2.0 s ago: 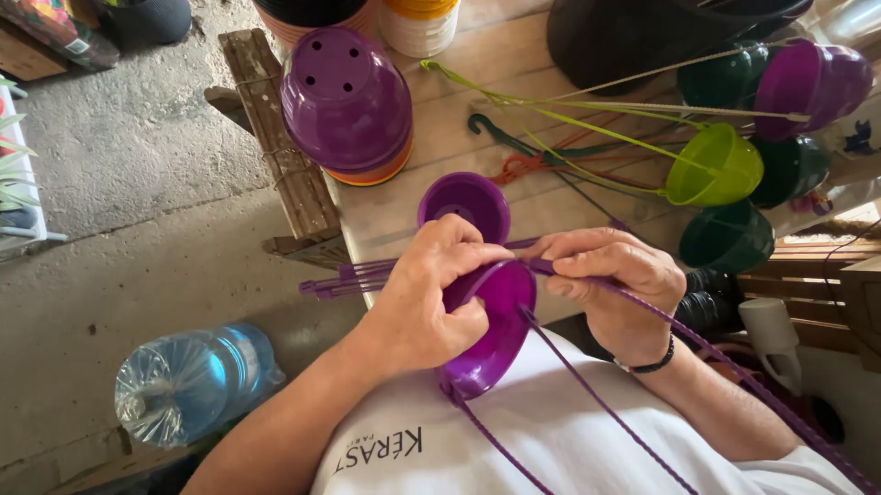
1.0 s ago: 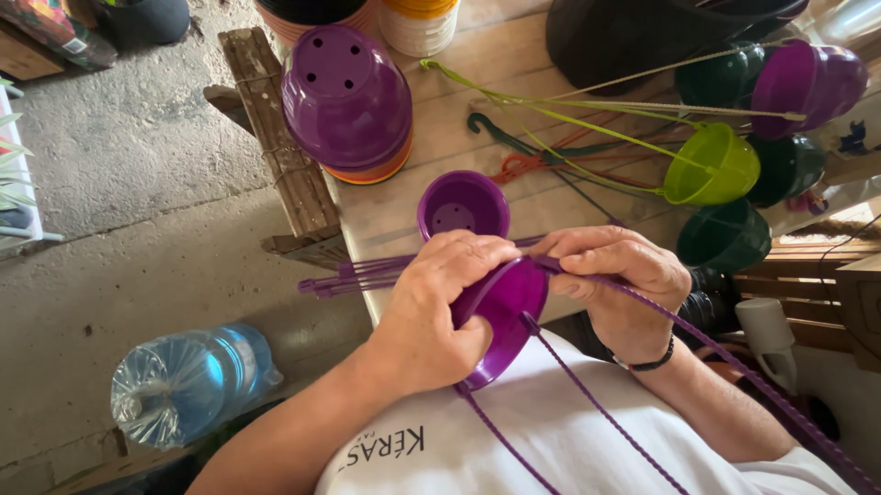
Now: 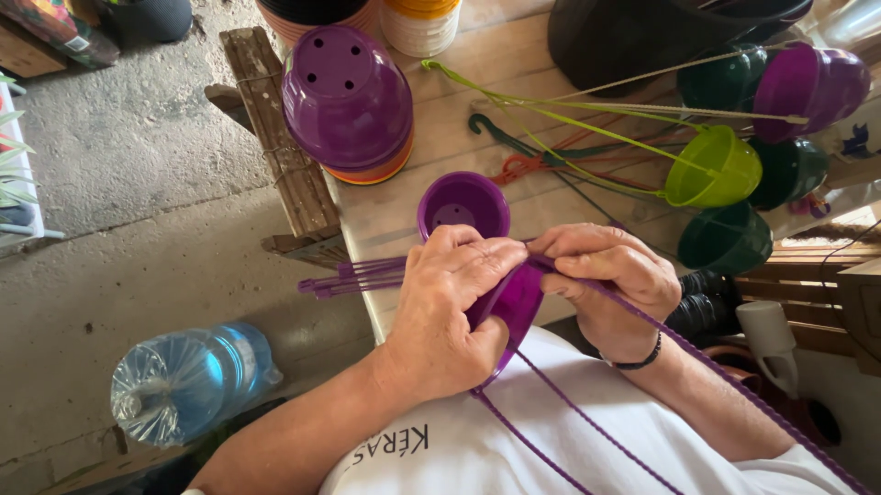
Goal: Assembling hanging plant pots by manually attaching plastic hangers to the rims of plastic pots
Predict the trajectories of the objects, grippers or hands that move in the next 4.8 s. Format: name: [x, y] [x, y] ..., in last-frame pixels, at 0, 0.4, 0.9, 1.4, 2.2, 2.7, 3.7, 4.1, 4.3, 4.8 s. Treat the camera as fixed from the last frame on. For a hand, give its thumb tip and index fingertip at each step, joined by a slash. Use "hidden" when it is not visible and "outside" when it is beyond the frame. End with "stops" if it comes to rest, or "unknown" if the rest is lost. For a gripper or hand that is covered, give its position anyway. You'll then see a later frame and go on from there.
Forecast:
small purple plastic pot: [508, 311] [510, 312] [507, 311] [504, 308] [505, 312] [505, 316] [504, 311] [464, 238] [465, 232] [480, 247]
purple three-strand plastic hanger: [647, 465] [652, 468] [639, 470] [628, 467] [658, 473] [682, 470] [678, 454] [733, 285] [736, 283] [757, 224]
left hand: [499, 314]/[525, 253] [499, 319]/[529, 255] [497, 312]/[522, 251] [497, 309]/[517, 251] [507, 308]/[519, 262] [494, 323]/[518, 266] [479, 302]/[511, 248] [434, 239]/[442, 172] [436, 237]/[441, 170] [459, 238]/[450, 179]
right hand: [545, 287]/[567, 276] [543, 289]/[565, 277] [536, 284]/[559, 273] [521, 286]/[549, 279] [532, 282]/[545, 270] [532, 284]/[542, 268] [524, 264]/[534, 250] [509, 280]/[501, 238] [495, 286]/[485, 257] [542, 208]/[534, 196]

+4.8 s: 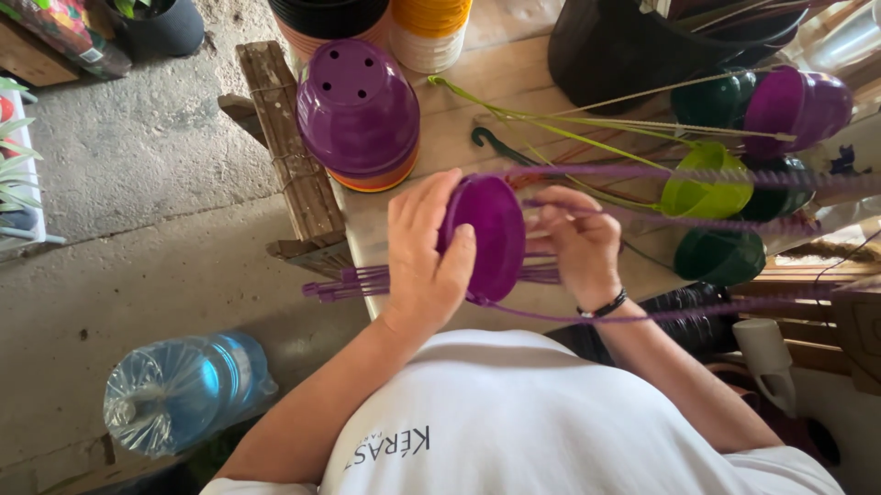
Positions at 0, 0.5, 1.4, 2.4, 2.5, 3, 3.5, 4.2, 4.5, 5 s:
small purple plastic pot: [485, 239] [499, 295] [500, 309] [499, 307] [499, 307] [499, 308] [494, 310] [497, 310] [501, 311] [495, 319]
purple three-strand plastic hanger: [743, 220] [713, 294] [728, 430] [715, 430] [715, 432] [706, 432] [705, 432] [711, 436] stops
left hand: [465, 230]/[458, 175] [498, 240]/[498, 230] [509, 256]/[530, 222] [508, 262]/[522, 243] [507, 262]/[516, 242] [506, 258]/[518, 241] [503, 273]/[521, 239] [504, 269]/[519, 244] [504, 268]/[515, 250] [505, 276]/[518, 254]
right hand: [542, 210]/[534, 198] [516, 233]/[525, 227] [538, 247]/[553, 245] [552, 244]/[564, 245] [557, 246]/[568, 247] [572, 237]/[584, 239] [586, 233]/[604, 229] [549, 257]/[564, 258] [545, 260]/[555, 261] [545, 260]/[557, 263]

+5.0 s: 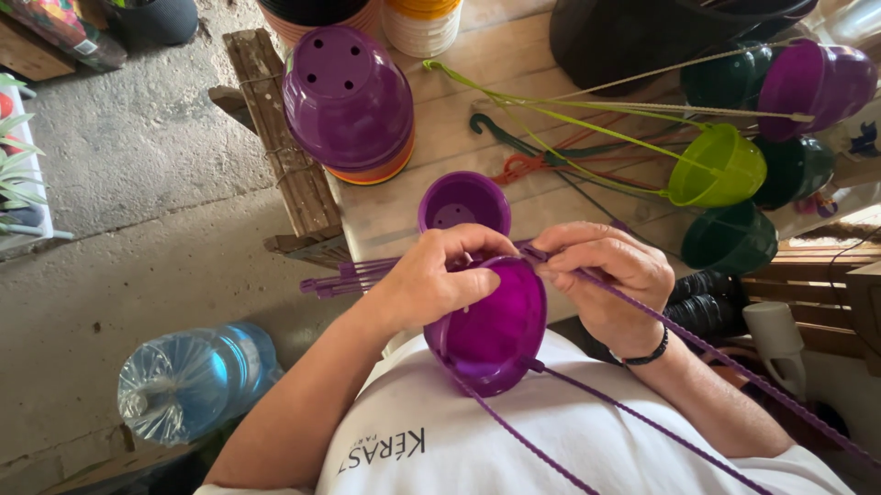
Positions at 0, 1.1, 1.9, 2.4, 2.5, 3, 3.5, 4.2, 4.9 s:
purple three-strand plastic hanger: [716, 461] [730, 457] [751, 455] [755, 441] [755, 439] [760, 416] [763, 405] [767, 406] [740, 365]
left hand: [498, 280]/[513, 255] [498, 277]/[514, 257] [499, 281]/[517, 264] [500, 278]/[518, 261] [502, 277]/[519, 260] [502, 275]/[515, 263] [506, 282]/[516, 270] [503, 285]/[516, 276] [485, 268]/[498, 255]
right hand: [537, 267]/[551, 270] [531, 269]/[541, 277] [525, 267]/[535, 285] [529, 259]/[535, 279] [527, 259]/[534, 275] [516, 259]/[527, 266] [519, 268]/[531, 270] [516, 274]/[526, 275] [527, 260]/[534, 253]

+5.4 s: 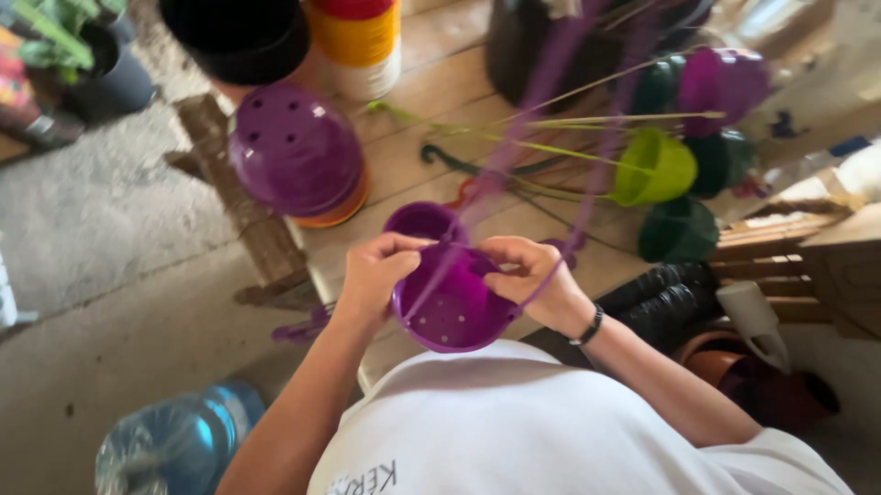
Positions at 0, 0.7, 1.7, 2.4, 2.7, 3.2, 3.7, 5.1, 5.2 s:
small purple plastic pot: [456, 297] [691, 148] [669, 133] [686, 130] stops
purple three-strand plastic hanger: [557, 103] [497, 109] [513, 121] stops
purple three-strand plastic hanger: hidden [447, 291] [447, 291] [447, 293] [446, 294] [471, 238] [510, 233] [551, 268] [561, 279]
left hand: [421, 257]/[429, 241] [387, 274]/[402, 267] [366, 279]/[378, 272] [379, 283]/[386, 270] [396, 298]/[397, 281] [385, 295]/[392, 282] [415, 301]/[425, 282] [437, 291]/[436, 290] [436, 292]/[434, 294]
right hand: [484, 277]/[480, 247] [727, 115]/[711, 101] [668, 101]/[667, 98] [500, 288]/[501, 276] [505, 280]/[505, 279] [578, 311]/[572, 301] [501, 267]/[492, 267] [459, 283]/[453, 269] [478, 262]/[475, 253]

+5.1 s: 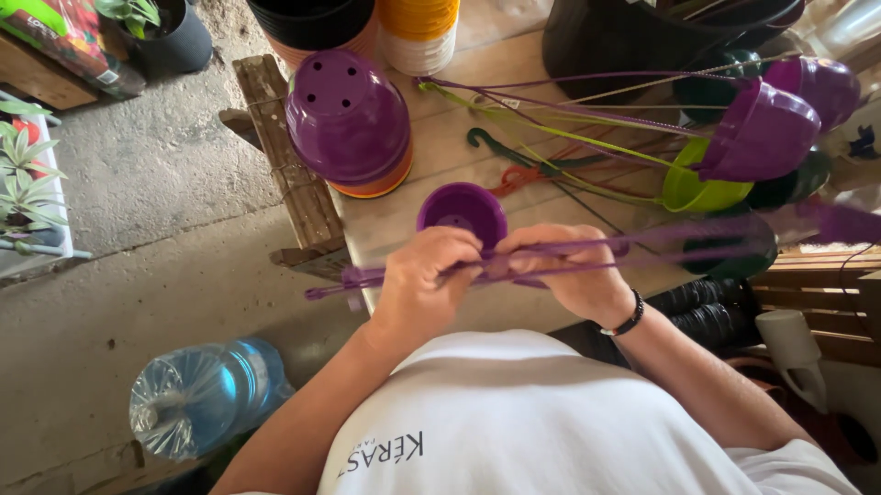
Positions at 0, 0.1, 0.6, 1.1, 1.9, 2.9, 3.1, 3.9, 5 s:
small purple plastic pot: [461, 217] [461, 217] [461, 217] [461, 217] [461, 217] [464, 230] [469, 221] [494, 255] [505, 270]
purple three-strand plastic hanger: [606, 253] [618, 264] [633, 302] [644, 303] [684, 363] [701, 337] [700, 333] [721, 320] [707, 354]
left hand: [482, 263]/[482, 262] [483, 263]/[481, 265] [449, 239]/[449, 220] [420, 215]/[427, 205] [493, 246]/[501, 226] [439, 193]/[436, 188] [437, 189]/[438, 185] [495, 219]/[523, 185] [492, 244]/[533, 202]
right hand: [504, 260]/[499, 244] [529, 239]/[525, 230] [598, 261]/[586, 257] [604, 271]/[593, 262] [523, 260]/[530, 244] [518, 235]/[522, 227] [513, 234]/[516, 226] [534, 236]/[541, 228] [547, 234]/[548, 222]

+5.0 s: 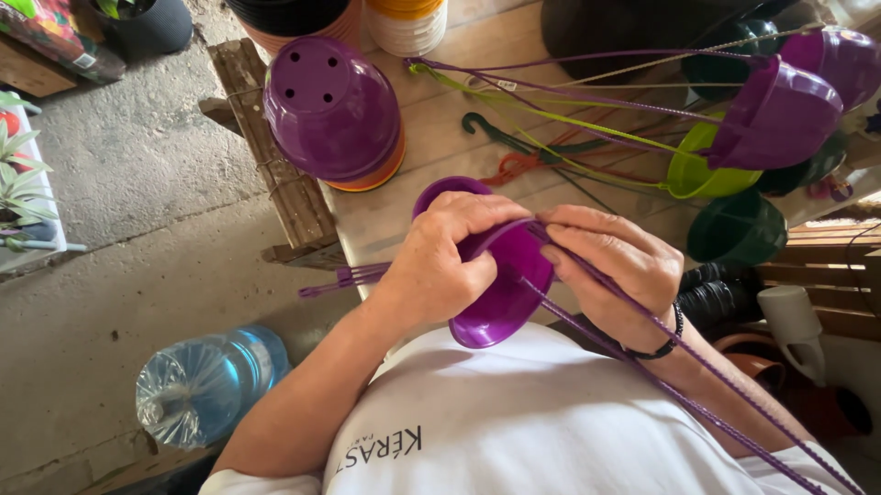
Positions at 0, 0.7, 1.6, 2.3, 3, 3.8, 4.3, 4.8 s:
small purple plastic pot: [501, 283] [495, 285] [496, 279] [497, 283] [468, 259] [468, 231] [447, 234] [447, 234]
purple three-strand plastic hanger: [723, 406] [703, 407] [707, 396] [711, 402] [715, 300] [704, 188] [671, 114] [657, 111]
left hand: [486, 257]/[529, 212] [491, 259]/[525, 219] [492, 261]/[521, 226] [490, 263]/[521, 225] [437, 233]/[463, 191] [445, 207]/[432, 176] outside outside
right hand: [545, 248]/[546, 237] [538, 246]/[539, 238] [533, 242]/[532, 232] [528, 248]/[528, 238] [565, 252]/[537, 235] [552, 240]/[547, 227] [523, 224]/[522, 219] [513, 225]/[510, 219]

